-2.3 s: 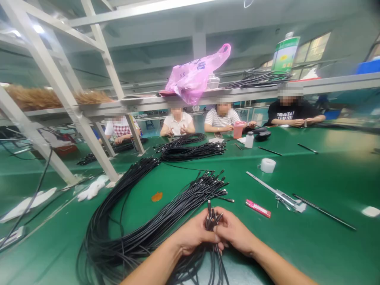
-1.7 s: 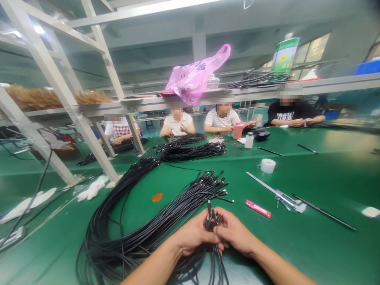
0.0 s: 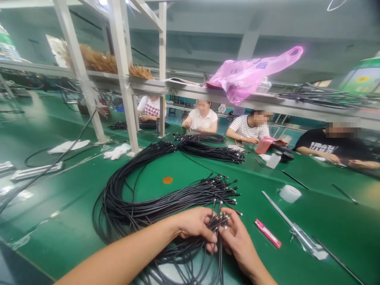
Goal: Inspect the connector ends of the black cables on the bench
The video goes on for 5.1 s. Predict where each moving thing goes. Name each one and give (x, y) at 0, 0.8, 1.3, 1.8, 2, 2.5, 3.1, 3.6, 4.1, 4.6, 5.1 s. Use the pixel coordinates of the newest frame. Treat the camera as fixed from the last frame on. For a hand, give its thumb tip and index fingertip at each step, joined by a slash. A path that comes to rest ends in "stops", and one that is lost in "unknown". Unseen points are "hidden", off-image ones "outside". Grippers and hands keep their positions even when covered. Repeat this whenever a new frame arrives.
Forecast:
handful of black cables with connectors: (216, 228) (216, 230) (216, 230) (213, 226) (217, 233) (216, 234) (227, 236) (218, 232) (208, 209) (215, 223) (221, 232)
left hand: (223, 246)/(223, 234) (219, 243)/(215, 238) (220, 244)/(217, 243) (224, 232)/(218, 230) (232, 253)/(222, 243) (230, 266)/(224, 248) (233, 261)/(225, 255) (234, 257)/(229, 251) (224, 214)/(219, 217) (235, 234)/(227, 244) (229, 251)/(236, 254)
right hand: (218, 224)/(220, 212) (215, 228)/(217, 221) (212, 234)/(207, 227) (223, 217)/(224, 223) (221, 216)/(221, 221) (220, 215)/(215, 217) (227, 211)/(230, 195) (234, 206)/(229, 207) (236, 206)/(234, 212) (223, 217)/(223, 208) (215, 224)/(213, 205)

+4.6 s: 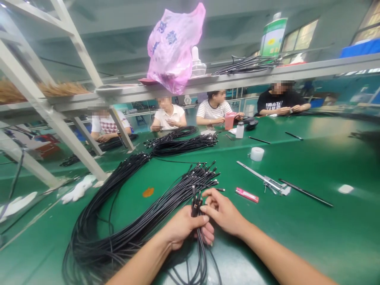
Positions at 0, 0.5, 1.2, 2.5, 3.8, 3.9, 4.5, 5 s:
handful of black cables with connectors: (197, 215) (202, 222) (200, 220) (198, 223) (199, 224) (199, 224) stops
left hand: (214, 217)/(213, 228) (212, 235)/(219, 234) (214, 220)/(208, 223) (212, 221)/(207, 220) (212, 225)/(207, 219) (213, 225)/(207, 219) (214, 226)/(206, 217) (213, 228)/(206, 221)
right hand: (203, 206)/(201, 198) (195, 218)/(188, 201) (238, 188)/(238, 183) (241, 195)/(238, 192) (212, 209)/(212, 204) (212, 209)/(211, 203) (210, 225)/(209, 205) (213, 207)/(209, 210)

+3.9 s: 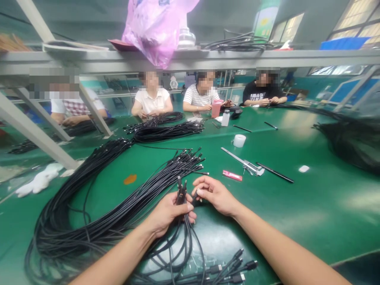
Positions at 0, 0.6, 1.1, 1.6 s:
right hand: (196, 191)/(195, 186) (194, 205)/(193, 189) (197, 189)/(193, 193) (194, 197)/(194, 195)

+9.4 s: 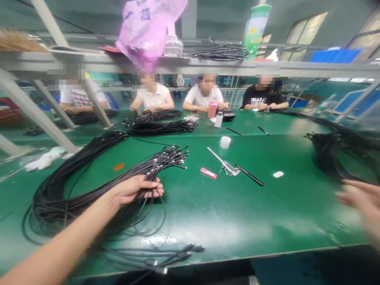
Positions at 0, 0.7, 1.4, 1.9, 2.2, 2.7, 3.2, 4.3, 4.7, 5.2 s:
handful of black cables with connectors: (150, 182) (153, 195) (155, 192) (156, 192) (156, 191) (156, 191) (156, 191) (155, 190) (157, 192) (154, 191)
left hand: (158, 184)/(159, 182) (161, 197)/(158, 195) (162, 195)/(160, 193) (163, 194)/(166, 190) (163, 195)/(165, 191) (163, 193)/(163, 194) (162, 194)/(162, 193) (164, 190)/(164, 191) (164, 193)/(166, 193) (162, 192)/(161, 190)
right hand: (316, 179)/(312, 175) (168, 180)/(169, 187) (165, 184)/(169, 190) (168, 184)/(165, 187) (161, 193)/(164, 184) (171, 177)/(171, 177) (169, 178)/(172, 185) (171, 179)/(171, 178) (167, 181)/(169, 185) (168, 181)/(168, 183)

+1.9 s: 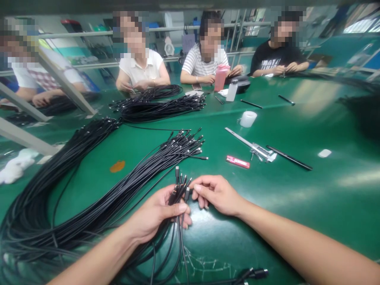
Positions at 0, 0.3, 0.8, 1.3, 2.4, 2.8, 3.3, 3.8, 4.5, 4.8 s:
left hand: (191, 207)/(191, 195) (192, 207)/(190, 198) (190, 203)/(188, 202) (190, 207)/(186, 202) (190, 199)/(188, 197) (192, 204)/(192, 201) (189, 204)/(184, 197) (187, 200)/(185, 197) (185, 198)/(185, 194) (187, 204)/(182, 202)
right hand: (193, 188)/(188, 191) (189, 207)/(187, 189) (197, 179)/(195, 177) (196, 180)/(199, 188) (199, 181)/(196, 178) (194, 186)/(195, 189) (194, 185)/(192, 185) (198, 183)/(197, 175) (192, 208)/(209, 223) (194, 185)/(193, 181)

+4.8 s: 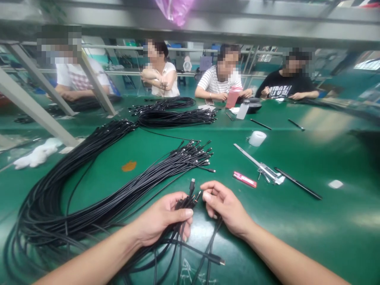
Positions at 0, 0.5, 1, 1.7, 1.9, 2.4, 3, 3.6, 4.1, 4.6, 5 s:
handful of black cables with connectors: (185, 209) (186, 214) (186, 214) (187, 215) (188, 216) (188, 215) (188, 214) (190, 213) (189, 214) stops
left hand: (196, 212)/(190, 210) (200, 220)/(196, 214) (198, 218)/(194, 214) (199, 220)/(197, 216) (200, 223)/(196, 218) (199, 220)/(195, 217) (199, 216)/(196, 215) (202, 216)/(196, 213) (201, 216)/(194, 213) (201, 215)/(198, 212) (199, 222)/(190, 212)
right hand: (205, 195)/(202, 190) (203, 198)/(202, 205) (204, 195)/(206, 209) (202, 201)/(199, 199) (202, 200)/(206, 207) (202, 200)/(201, 202) (204, 194)/(202, 197) (208, 190)/(206, 200) (210, 187)/(205, 189) (206, 194)/(207, 206) (197, 210)/(199, 212)

